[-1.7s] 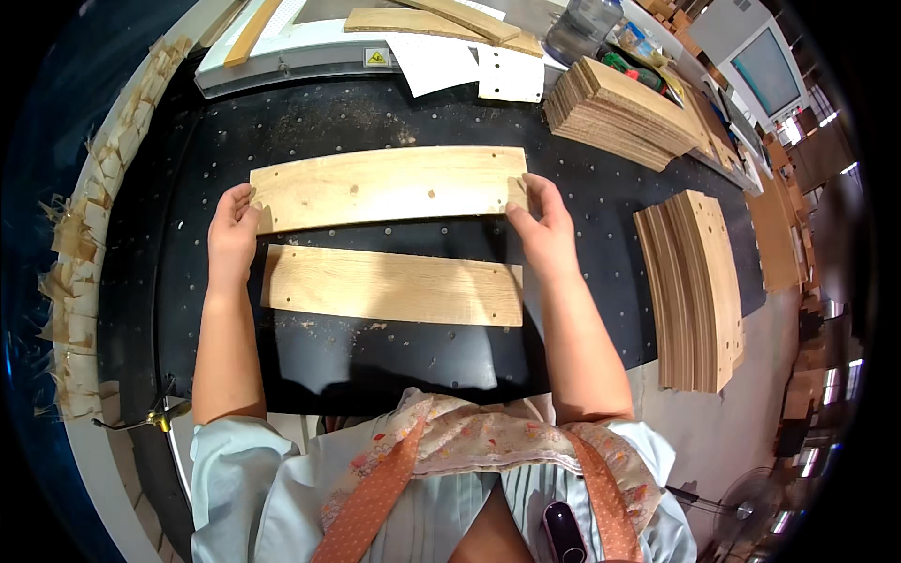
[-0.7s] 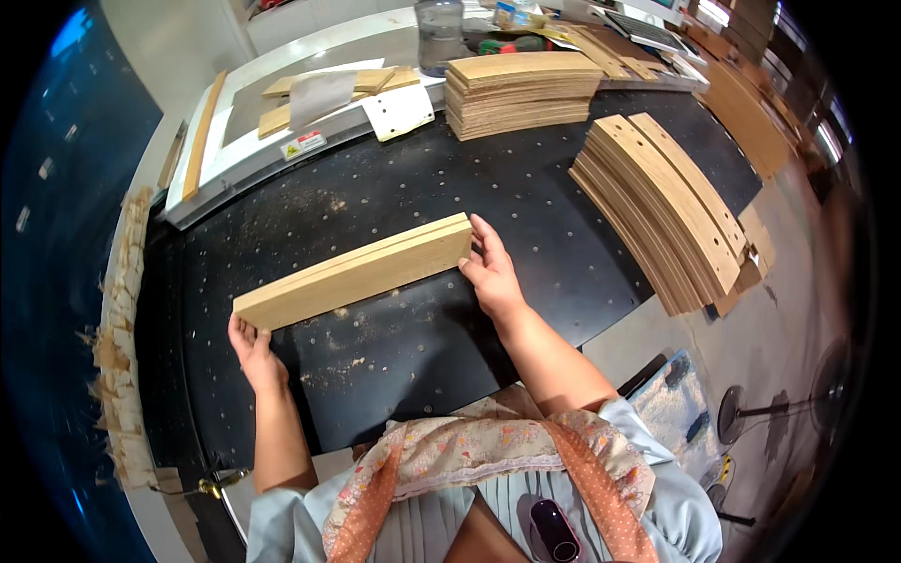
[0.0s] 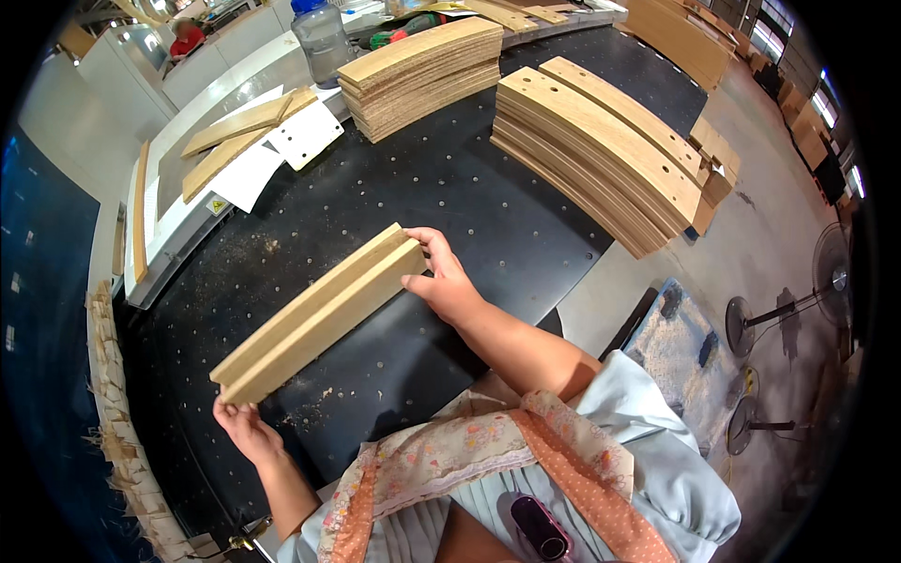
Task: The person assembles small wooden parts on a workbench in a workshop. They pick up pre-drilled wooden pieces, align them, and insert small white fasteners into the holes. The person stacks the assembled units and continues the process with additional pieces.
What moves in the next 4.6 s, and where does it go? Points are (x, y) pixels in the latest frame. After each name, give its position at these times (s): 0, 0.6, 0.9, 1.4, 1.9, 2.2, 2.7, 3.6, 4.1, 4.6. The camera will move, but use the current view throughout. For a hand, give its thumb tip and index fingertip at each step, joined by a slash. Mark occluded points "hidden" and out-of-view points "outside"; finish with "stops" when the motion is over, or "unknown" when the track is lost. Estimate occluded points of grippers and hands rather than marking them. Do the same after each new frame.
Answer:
light wooden board with drilled holes: (328, 322) (345, 337) (363, 339) (396, 322) (342, 370) (288, 316) (406, 195) (416, 121) (398, 240) (423, 352)
light wooden board with drilled holes: (310, 301) (322, 320) (342, 319) (377, 288) (320, 339) (292, 278) (311, 218) (368, 86) (346, 196) (421, 325)
left hand: (242, 407)/(223, 394) (242, 415)/(232, 402) (262, 407)/(236, 390) (290, 356)/(279, 339) (253, 405)/(257, 390) (182, 435)/(152, 404) (399, 284)/(373, 235) (401, 341)/(333, 281) (401, 355)/(351, 313) (368, 393)/(344, 368)
right hand: (405, 281)/(404, 233) (416, 292)/(423, 242) (426, 303)/(433, 251) (424, 316)/(425, 253) (366, 356)/(358, 342) (341, 323)/(355, 295) (432, 275)/(418, 252) (369, 308)/(359, 276) (394, 377)/(372, 346) (460, 335)/(456, 331)

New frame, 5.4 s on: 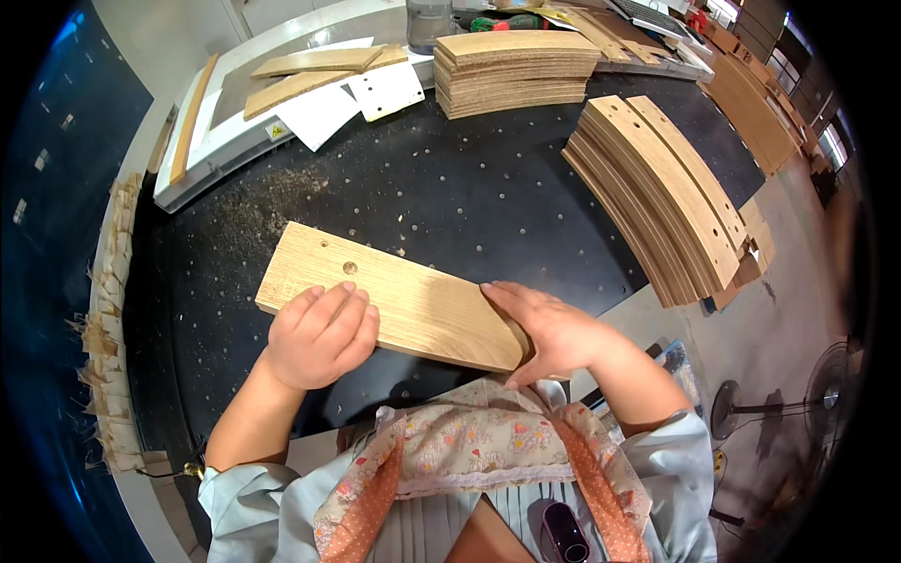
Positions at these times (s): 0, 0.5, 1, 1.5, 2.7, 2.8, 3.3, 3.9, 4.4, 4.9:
light wooden board with drilled holes: hidden hidden hidden (417, 256) (407, 272) (400, 282) (387, 266) (395, 265) (644, 174) (683, 161)
light wooden board with drilled holes: (408, 305) (433, 274) (417, 256) (481, 222) (455, 218) (434, 231) (415, 239) (420, 234) (675, 155) (694, 156)
left hand: (363, 321)/(370, 312) (326, 288)/(302, 260) (450, 328)/(476, 261) (408, 314)/(464, 251) (388, 294)/(450, 242) (385, 295)/(440, 242) (397, 289)/(440, 240) (413, 280)/(450, 228) (552, 337)/(566, 271) (536, 361)/(564, 319)
right hand: (513, 381)/(490, 286) (516, 364)/(523, 287) (495, 365)/(513, 285) (535, 365)/(507, 282) (512, 347)/(521, 259) (505, 350)/(519, 261) (480, 347)/(501, 265) (462, 348)/(486, 266) (683, 280)/(712, 206) (709, 215)/(718, 175)

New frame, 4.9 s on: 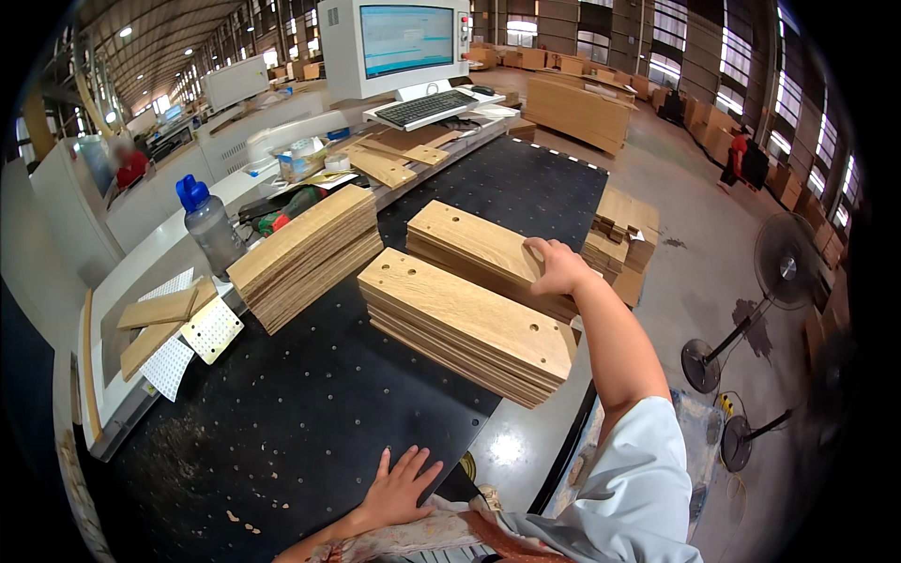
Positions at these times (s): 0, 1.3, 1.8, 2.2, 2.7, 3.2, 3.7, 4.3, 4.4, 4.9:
left hand: (434, 507)/(439, 465) outside outside outside outside unknown
right hand: (536, 291)/(529, 243) (332, 489)/(300, 475) (342, 477)/(320, 462) (380, 436)/(373, 425) (378, 443)/(371, 431) (383, 439)/(374, 429) (385, 438)/(376, 428) (388, 430)/(379, 421) (390, 428)/(381, 419) (401, 421)/(393, 414)

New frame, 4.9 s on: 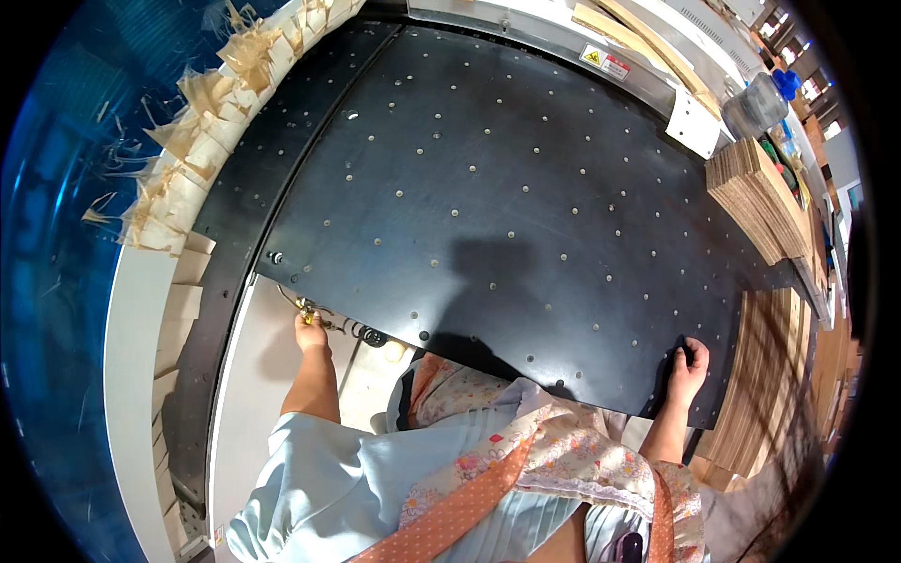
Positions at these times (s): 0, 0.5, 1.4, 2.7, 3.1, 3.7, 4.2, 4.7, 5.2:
small white round sticker: hidden hidden hidden hidden hidden (702, 145) (730, 220) (740, 495) (763, 455)
left hand: (315, 312)/(311, 313) (340, 346)/(345, 348) (669, 159)/(664, 156) (688, 148)/(689, 140) (688, 149)/(690, 141) (690, 147)/(693, 140) (686, 167)/(681, 160) (770, 263)/(773, 261) (777, 390)/(788, 387)
right hand: (680, 351)/(686, 342) (673, 348)/(679, 339) (668, 335)/(676, 326) (699, 153)/(702, 153) (701, 153)/(702, 152) (705, 149)/(702, 148) (733, 230)/(730, 228) (737, 497)/(739, 494) (759, 456)/(760, 458)

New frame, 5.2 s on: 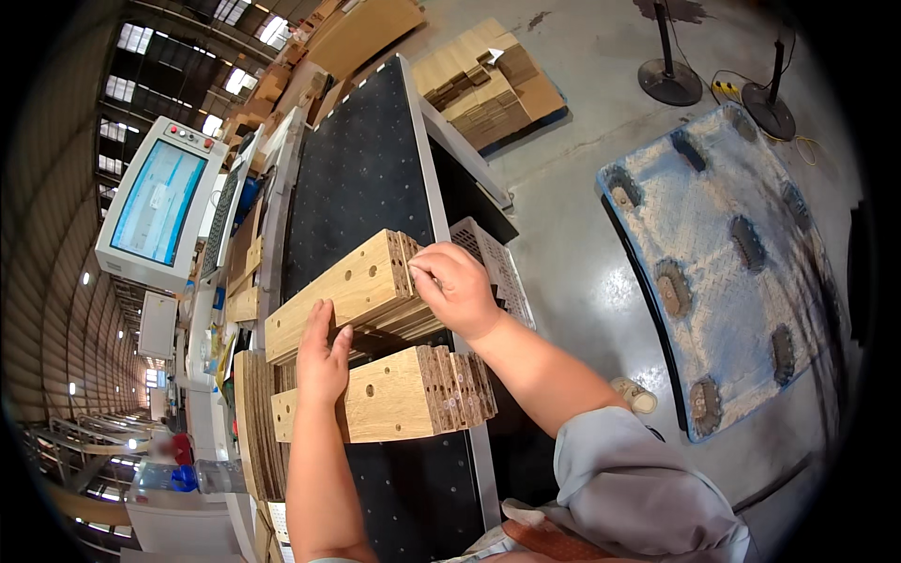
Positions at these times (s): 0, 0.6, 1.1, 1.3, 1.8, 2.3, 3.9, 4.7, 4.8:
right hand: (418, 272)/(418, 265) (412, 280)/(410, 272) (416, 284)/(407, 273) (419, 288)/(407, 275) (439, 299)/(406, 269) (470, 383)/(454, 362) (298, 512)/(297, 511) stops

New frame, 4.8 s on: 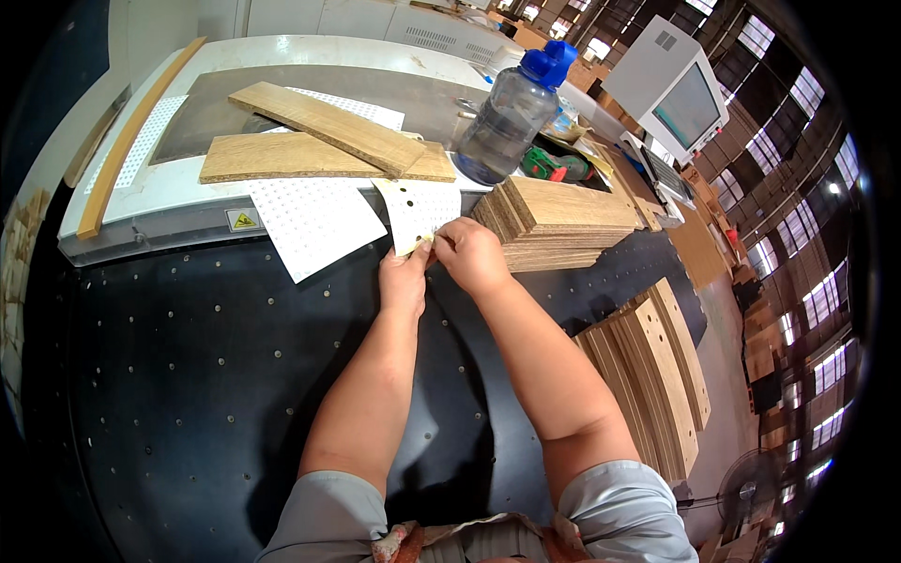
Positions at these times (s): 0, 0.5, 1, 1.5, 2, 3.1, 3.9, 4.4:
small white round sticker: (435, 236) (516, 333) (683, 496) (691, 434) (696, 421) hidden hidden hidden
left hand: (427, 241)/(426, 229) (441, 268)/(438, 264) (624, 340)/(629, 333) (666, 380)/(683, 357) (665, 383)/(680, 364) (665, 384)/(680, 366) (690, 386)/(703, 366) (390, 358)/(380, 334)
right hand: (440, 240)/(441, 238) (530, 341)/(524, 342) (681, 499)/(682, 497) (687, 439)/(689, 438) (692, 424)/(695, 425) (675, 432)/(696, 419) (660, 497)/(669, 491) (572, 533)/(569, 534)

